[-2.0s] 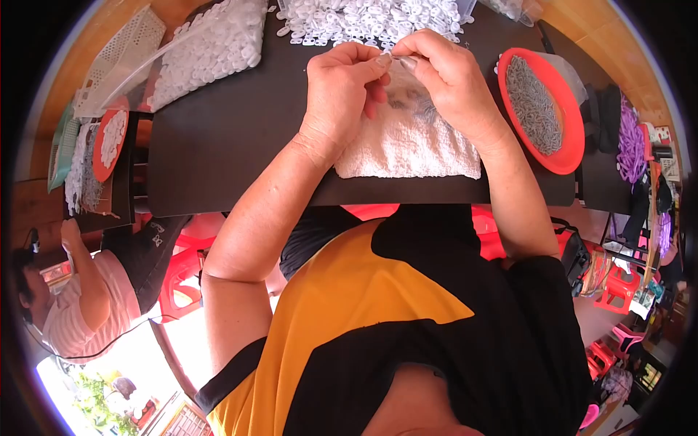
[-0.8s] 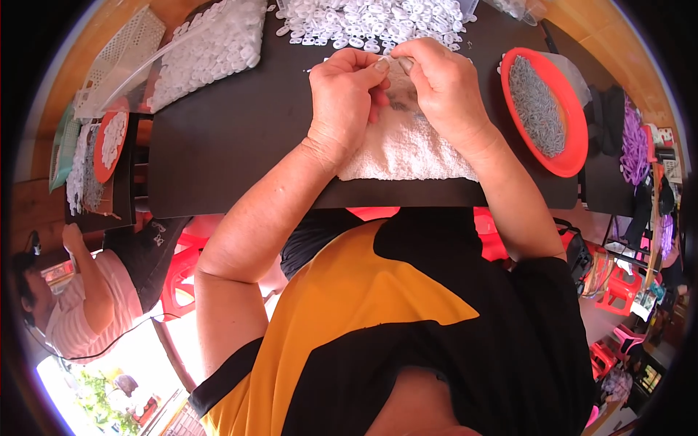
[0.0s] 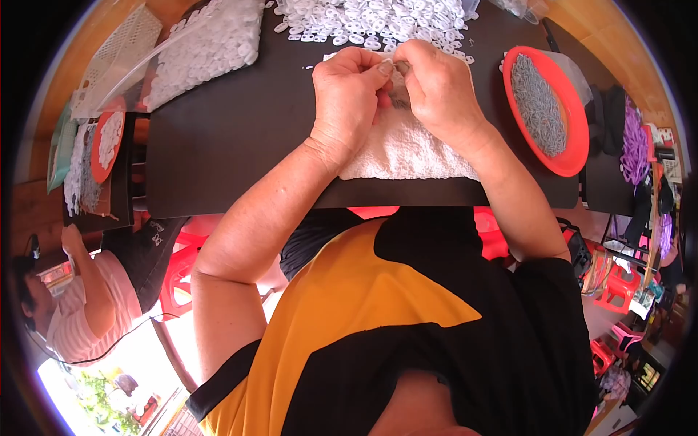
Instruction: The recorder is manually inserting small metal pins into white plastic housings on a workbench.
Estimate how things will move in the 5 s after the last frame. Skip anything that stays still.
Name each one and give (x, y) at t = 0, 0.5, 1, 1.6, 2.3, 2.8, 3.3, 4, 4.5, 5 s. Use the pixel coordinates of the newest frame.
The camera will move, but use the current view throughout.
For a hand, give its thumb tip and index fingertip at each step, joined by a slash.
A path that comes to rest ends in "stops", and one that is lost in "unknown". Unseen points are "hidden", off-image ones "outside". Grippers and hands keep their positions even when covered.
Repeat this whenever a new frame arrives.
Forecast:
right hand: (408, 72)/(403, 63) (412, 66)/(404, 57) (408, 66)/(398, 62) (410, 57)/(407, 54) (411, 58)/(409, 68) (411, 64)/(404, 61) (412, 60)/(403, 54) (410, 59)/(407, 55) (411, 60)/(402, 52) (414, 54)/(402, 44)

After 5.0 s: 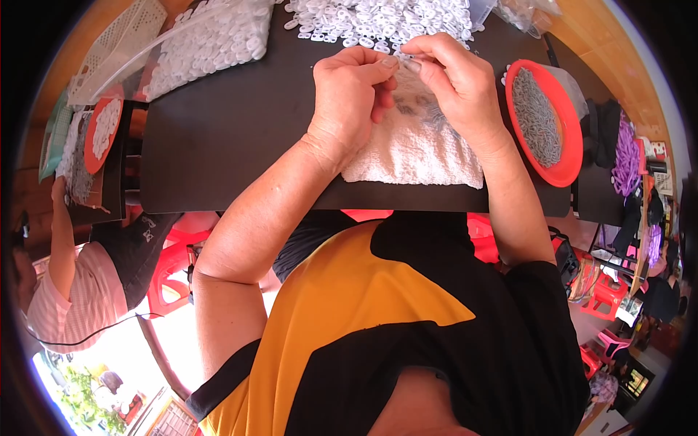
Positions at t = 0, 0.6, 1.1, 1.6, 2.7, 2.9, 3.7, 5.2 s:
white plastic cap: hidden hidden (432, 88) (432, 88) (438, 84) (443, 84) (402, 58) (411, 58)
left hand: (393, 60)/(393, 68) (393, 64)/(395, 70) (388, 61)/(391, 65) (385, 55)/(387, 61) (391, 61)/(392, 65) (392, 64)/(392, 65) (387, 56)/(387, 59) (409, 69)/(400, 55)
right hand: (423, 62)/(413, 51) (410, 70)/(405, 64) (429, 55)/(420, 46) (444, 53)/(436, 43) (443, 76)/(437, 70) (450, 81)/(439, 76) (407, 58)/(399, 52) (422, 56)/(411, 52)

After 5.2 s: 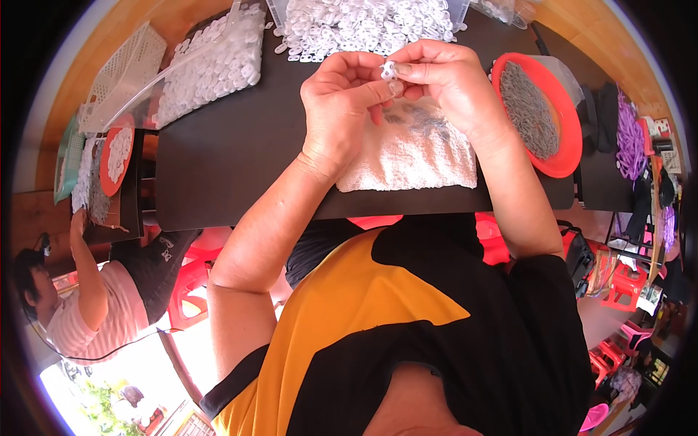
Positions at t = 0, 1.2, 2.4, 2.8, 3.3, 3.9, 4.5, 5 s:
white plastic housing: (388, 72) (396, 101) (395, 99) (393, 101) (387, 66) (390, 72) (399, 65) (401, 64)
white plastic cap: (389, 69) (397, 98) (396, 96) (394, 98) (389, 64) (392, 71) (400, 64) (400, 64)
left hand: (392, 80)/(382, 67) (421, 116)/(401, 98) (422, 119)/(396, 90) (419, 122)/(394, 94) (381, 73)/(382, 74) (377, 78)/(382, 82) (385, 75)/(386, 80) (387, 75)/(388, 82)
right hand: (403, 65)/(393, 62) (408, 87)/(400, 100) (405, 86)/(404, 106) (403, 88)/(399, 105) (397, 69)/(396, 77) (406, 65)/(400, 66) (411, 59)/(401, 59) (414, 61)/(402, 58)

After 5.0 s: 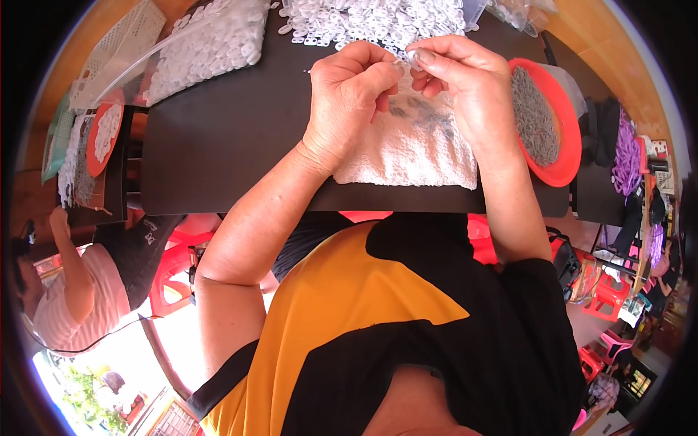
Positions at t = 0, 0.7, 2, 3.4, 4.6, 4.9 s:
white plastic housing: (411, 57) (414, 53) (409, 53) (413, 75) (409, 79) (407, 84)
white plastic cap: (412, 56) (414, 50) (411, 51) (413, 73) (410, 77) (407, 81)
left hand: (396, 66)/(395, 73) (397, 64)/(394, 69) (399, 60)/(401, 63) (425, 91)/(408, 62) (425, 97)/(414, 71) (425, 100)/(412, 78)

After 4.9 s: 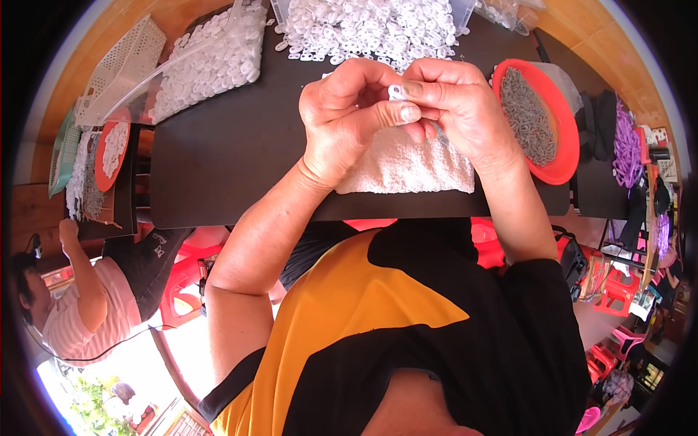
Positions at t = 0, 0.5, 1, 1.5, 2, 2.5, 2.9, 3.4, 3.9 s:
white plastic housing: (397, 94) (394, 81) (155, 7) hidden hidden hidden hidden hidden hidden
white plastic cap: (397, 92) (395, 80) (155, 7) hidden hidden hidden hidden hidden hidden
white plastic cap: hidden hidden hidden (433, 60) (425, 91) stops
left hand: (415, 109)/(401, 88) (402, 91)/(390, 77) outside (387, 80)/(384, 78) (390, 100)/(386, 91) (381, 73)/(382, 70) (379, 68)/(379, 71) (374, 90)/(370, 85) (373, 95)/(371, 89)
right hand: (408, 81)/(407, 103) (410, 63)/(401, 84) (437, 65)/(431, 56) (430, 61)/(432, 58) (425, 65)/(418, 57) (412, 53)/(408, 53) (422, 54)/(421, 52) (435, 62)/(430, 55) (435, 63)/(430, 56)

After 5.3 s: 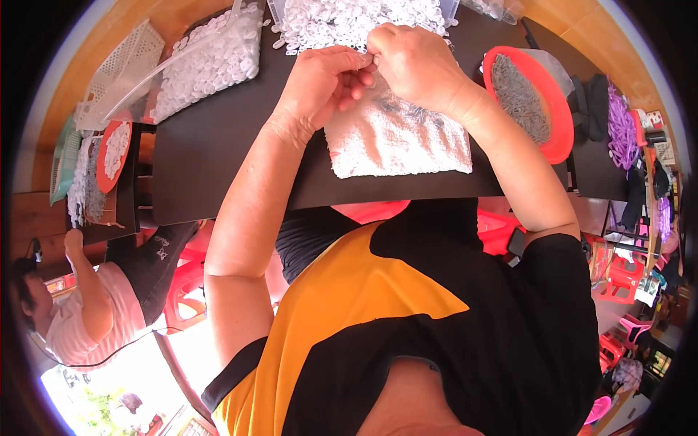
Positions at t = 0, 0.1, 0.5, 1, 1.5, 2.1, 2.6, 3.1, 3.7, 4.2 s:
white plastic housing: (370, 58) (369, 59) (367, 65) (368, 84) (370, 86) (372, 57) (371, 57) (374, 58) (373, 58) (371, 66)
left hand: (363, 55)/(371, 68) (361, 56)/(371, 68) (359, 60)/(369, 72) (359, 59)/(361, 68) (367, 84)/(363, 76) (367, 58)/(372, 59) (369, 59)/(373, 58) (371, 61)/(373, 61) stops
right hand: (376, 61)/(384, 52) (375, 61)/(382, 54) (380, 63)/(382, 64) (397, 52)/(394, 48) (405, 48)/(399, 51) (387, 58)/(381, 53) (392, 57)/(386, 50) (394, 59)/(384, 50) (391, 61)/(381, 50) (390, 67)/(378, 58)

